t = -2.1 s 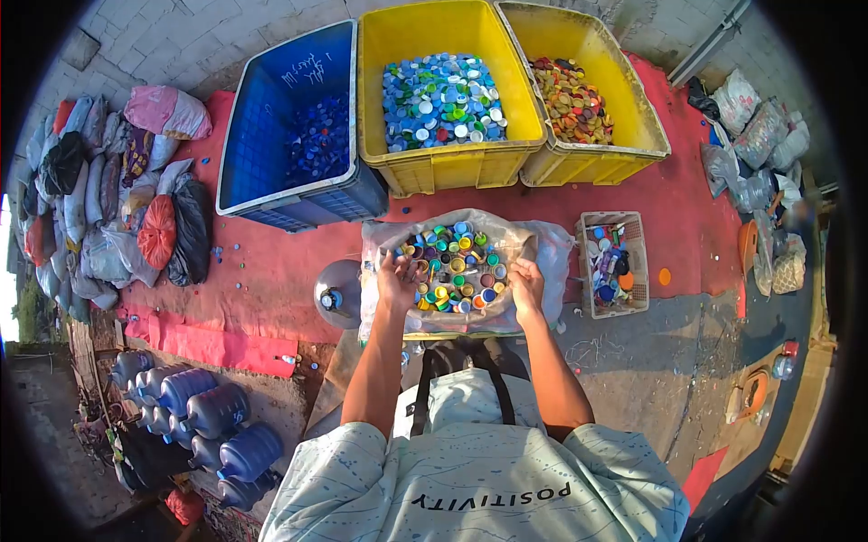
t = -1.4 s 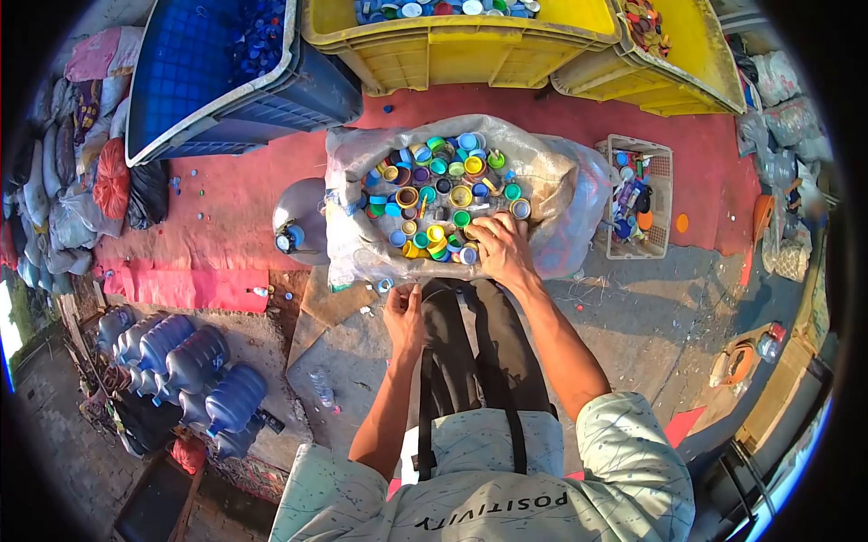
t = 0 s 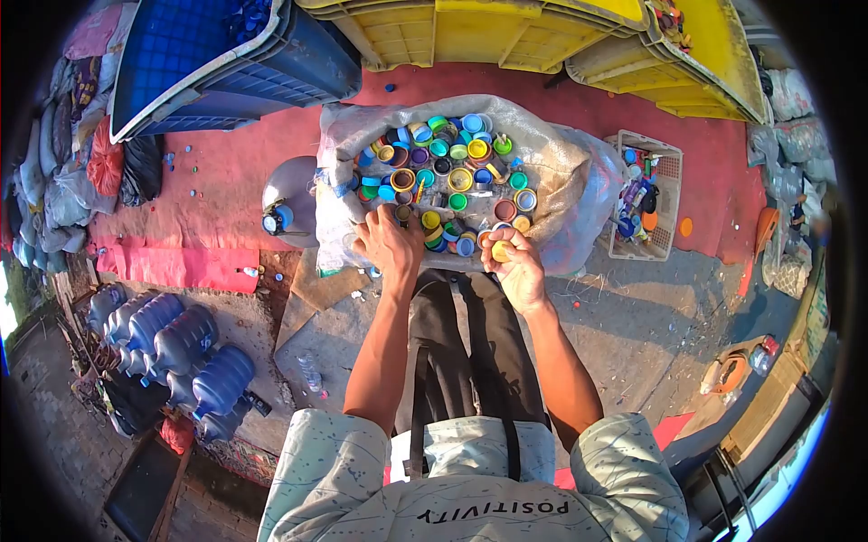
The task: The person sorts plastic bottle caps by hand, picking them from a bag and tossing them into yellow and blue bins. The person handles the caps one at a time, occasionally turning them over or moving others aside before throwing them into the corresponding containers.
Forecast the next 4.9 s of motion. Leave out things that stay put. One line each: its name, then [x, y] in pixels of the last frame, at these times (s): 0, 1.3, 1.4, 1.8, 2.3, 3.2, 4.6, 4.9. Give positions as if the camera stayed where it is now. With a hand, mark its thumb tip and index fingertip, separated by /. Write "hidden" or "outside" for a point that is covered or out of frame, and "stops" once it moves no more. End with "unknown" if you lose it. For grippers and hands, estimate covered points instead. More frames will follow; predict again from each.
gold bottle cap: [502, 251] [464, 244] [469, 240] [485, 246] [503, 254] [580, 353] hidden hidden
gold bottle cap: hidden [423, 237] [417, 239] hidden hidden [476, 323] hidden hidden
wide gold bottle cap: [403, 179] [403, 179] [403, 179] [403, 179] [401, 180] [497, 293] hidden hidden
navy bottle cap: hidden [438, 235] [444, 226] [499, 231] hidden hidden hidden hidden
left hand: [412, 217]/[392, 211] [405, 230]/[427, 219] [394, 222]/[421, 221] [399, 212]/[386, 203] [406, 189]/[399, 160] [466, 271]/[501, 274] [408, 249]/[424, 265] [410, 315]/[425, 328]
right hand: [509, 248]/[496, 238] [430, 250]/[431, 219] [437, 247]/[443, 211] [515, 208]/[515, 193] [496, 236]/[490, 216] [604, 354]/[595, 305] [616, 272]/[618, 252] [548, 270]/[554, 261]

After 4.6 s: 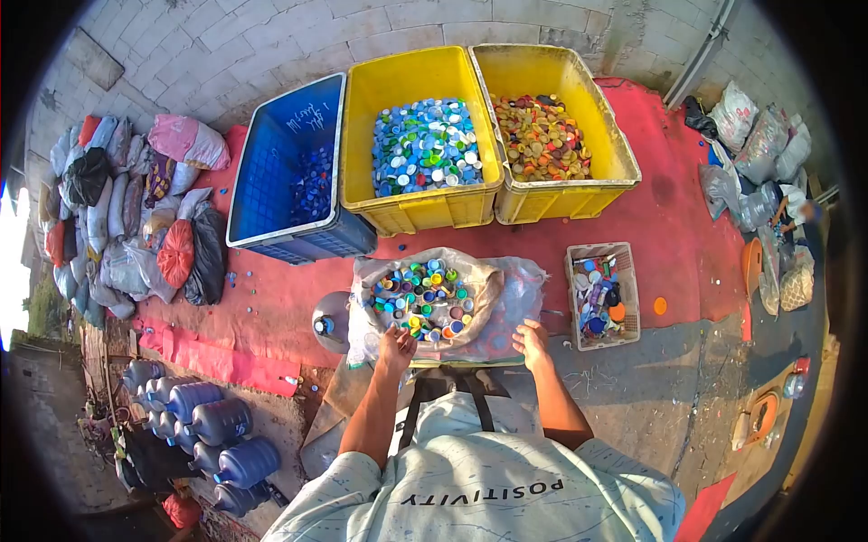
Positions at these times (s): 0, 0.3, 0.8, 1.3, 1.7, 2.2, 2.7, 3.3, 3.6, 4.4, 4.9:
pale blue bottle cap: hidden hidden hidden [450, 317] [447, 328] [422, 324] [419, 320] [415, 315] [431, 315] hidden hidden
pale blue bottle cap: hidden hidden hidden hidden hidden [393, 353] [379, 366] hidden hidden [405, 324] [392, 345]
pale blue bottle cap: [392, 324] [392, 324] [392, 324] [392, 324] [392, 324] [392, 324] [389, 326] [422, 326] [444, 326] hidden hidden
left hand: [392, 324]/[401, 332] [396, 366]/[405, 374] [412, 362]/[413, 366] [425, 334]/[413, 325] [427, 330]/[414, 321] [384, 353]/[395, 346] [375, 358]/[377, 352] [392, 317]/[386, 308] [402, 307]/[393, 291] [403, 321]/[403, 324] [389, 339]/[389, 337]
right hand: [517, 328]/[524, 319] [477, 337]/[482, 333] [424, 332]/[438, 325] [460, 316]/[455, 312] [454, 326]/[451, 324] [414, 329]/[417, 323] [391, 327]/[391, 318] [423, 320]/[418, 319] [442, 317]/[435, 317] [429, 265]/[436, 257] [431, 262]/[436, 258]

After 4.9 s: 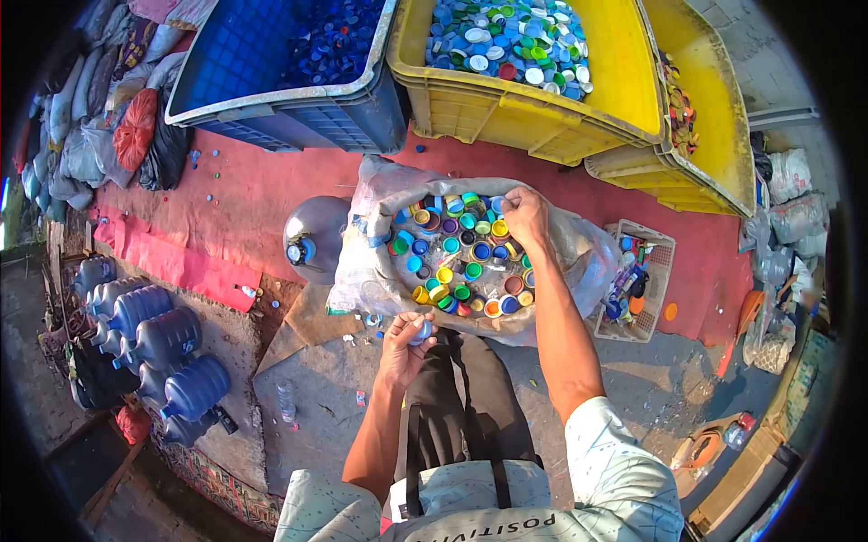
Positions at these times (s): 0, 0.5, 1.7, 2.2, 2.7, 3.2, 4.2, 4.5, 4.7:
pale blue bottle cap: [422, 332] [459, 348] hidden hidden hidden hidden hidden hidden hidden
black bottle cap: [468, 237] [468, 237] [468, 237] [468, 237] [468, 237] [466, 238] [514, 334] hidden hidden
left hand: [418, 321]/[417, 316] [458, 326]/[472, 319] [448, 301]/[441, 297] [463, 277]/[449, 256] [442, 328]/[441, 319] [440, 322]/[437, 320] [431, 268]/[401, 262] [398, 287]/[416, 284] [395, 301]/[408, 307]
right hand: [503, 202]/[509, 198] [547, 342]/[536, 315] [543, 322]/[540, 296] [529, 330]/[527, 305] [486, 272]/[495, 269] [461, 249]/[473, 232] [506, 308]/[508, 308] [481, 307]/[490, 288] [466, 310]/[474, 287]

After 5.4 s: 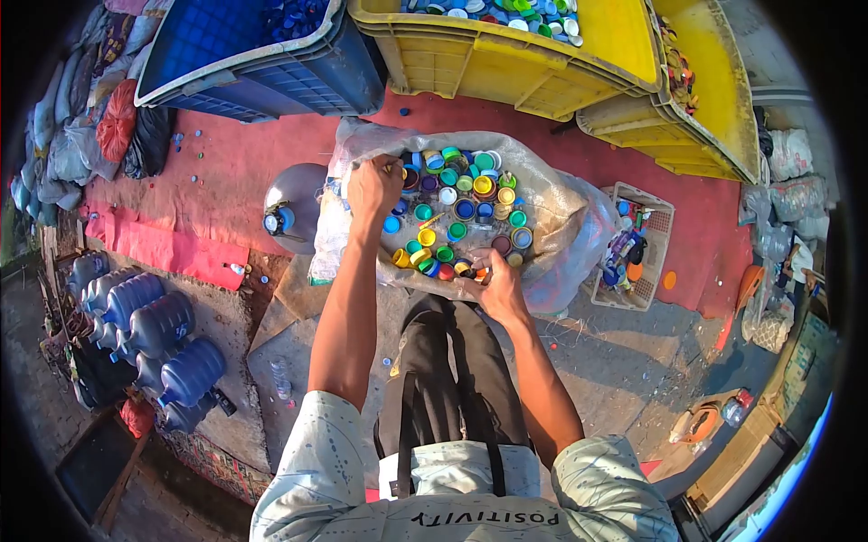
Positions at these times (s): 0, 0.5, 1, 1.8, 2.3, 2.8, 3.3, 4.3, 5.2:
black bottle cap: hidden [480, 281] [505, 307] [548, 354] hidden hidden hidden hidden hidden
pale blue bottle cap: [521, 238] [521, 238] [521, 238] hidden hidden hidden hidden [540, 263] hidden
left hand: [399, 164]/[394, 163] [420, 163]/[407, 158] [426, 175]/[409, 177] [519, 300]/[523, 313] unknown
right hand: [460, 283]/[475, 258] [471, 292]/[484, 263] [489, 280]/[501, 254] [569, 341]/[556, 333] [804, 272]/[791, 241] [562, 329]/[563, 313] [527, 259]/[542, 235] [560, 262]/[552, 239] [518, 265]/[521, 255]

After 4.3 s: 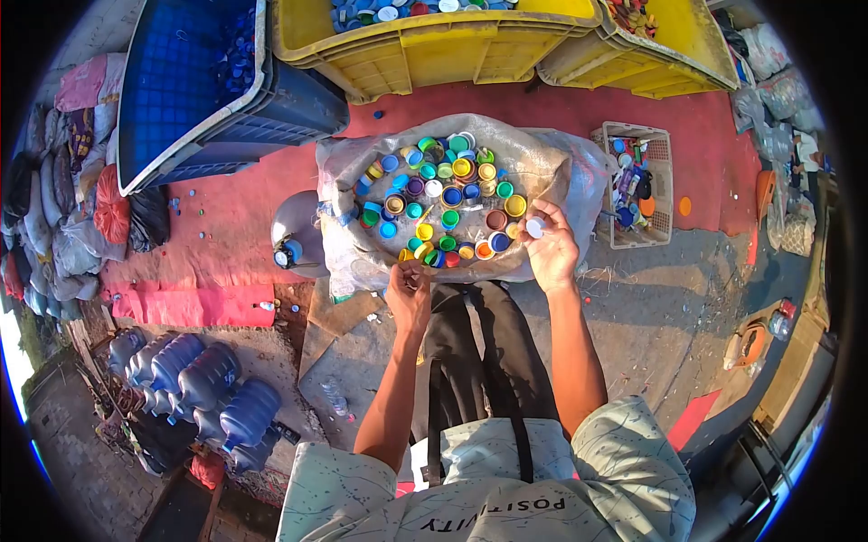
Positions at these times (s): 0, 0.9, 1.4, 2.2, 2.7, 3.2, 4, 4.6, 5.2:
pale blue bottle cap: [536, 228] hidden hidden [489, 256] [489, 267] hidden hidden hidden [509, 306]
sky blue bottle cap: hidden hidden [446, 222] [480, 238] [483, 255] [480, 251] hidden hidden hidden
green bottle cap: [450, 218] [449, 217] [401, 295] hidden hidden hidden hidden hidden [418, 324]
green bottle cap: [448, 244] [448, 244] [448, 244] [448, 244] [448, 244] [448, 244] [448, 245] [476, 247] [500, 284]
green bottle cap: hidden hidden hidden [430, 258] [430, 258] [430, 258] [430, 258] [429, 255] [421, 302]
left hand: [426, 272]/[418, 267] [458, 228]/[441, 204] [395, 273]/[393, 281] [400, 259]/[394, 252] [410, 245]/[405, 233] [411, 246]/[404, 242] [409, 259]/[402, 267] [422, 261]/[418, 247] [398, 300]/[417, 281]
right hand: [550, 223]/[538, 202] [514, 236]/[516, 225] [468, 240]/[466, 221] [490, 227]/[474, 225] [485, 243]/[477, 244] [454, 250]/[460, 247] [449, 246]/[454, 236] [476, 246]/[482, 247] [531, 287]/[501, 268]

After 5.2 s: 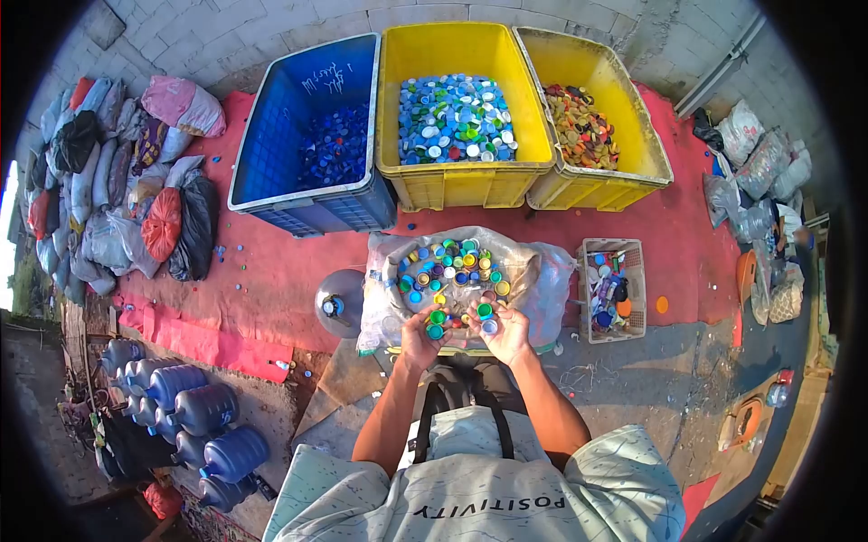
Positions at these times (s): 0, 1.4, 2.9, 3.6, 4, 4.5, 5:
green bottle cap: hidden hidden [476, 291] [455, 291] [454, 294] hidden hidden
left hand: [426, 312]/[437, 305] [432, 354]/[436, 361] [435, 297]/[430, 296] [420, 280]/[418, 281] [435, 285]/[435, 283] [453, 289]/[450, 286] [446, 290]/[445, 290]
right hand: [501, 309]/[485, 299] [500, 338]/[505, 328] [478, 295]/[472, 280] [436, 294]/[442, 281] [455, 299]/[448, 278] [460, 304]/[463, 267] [459, 297]/[467, 273]

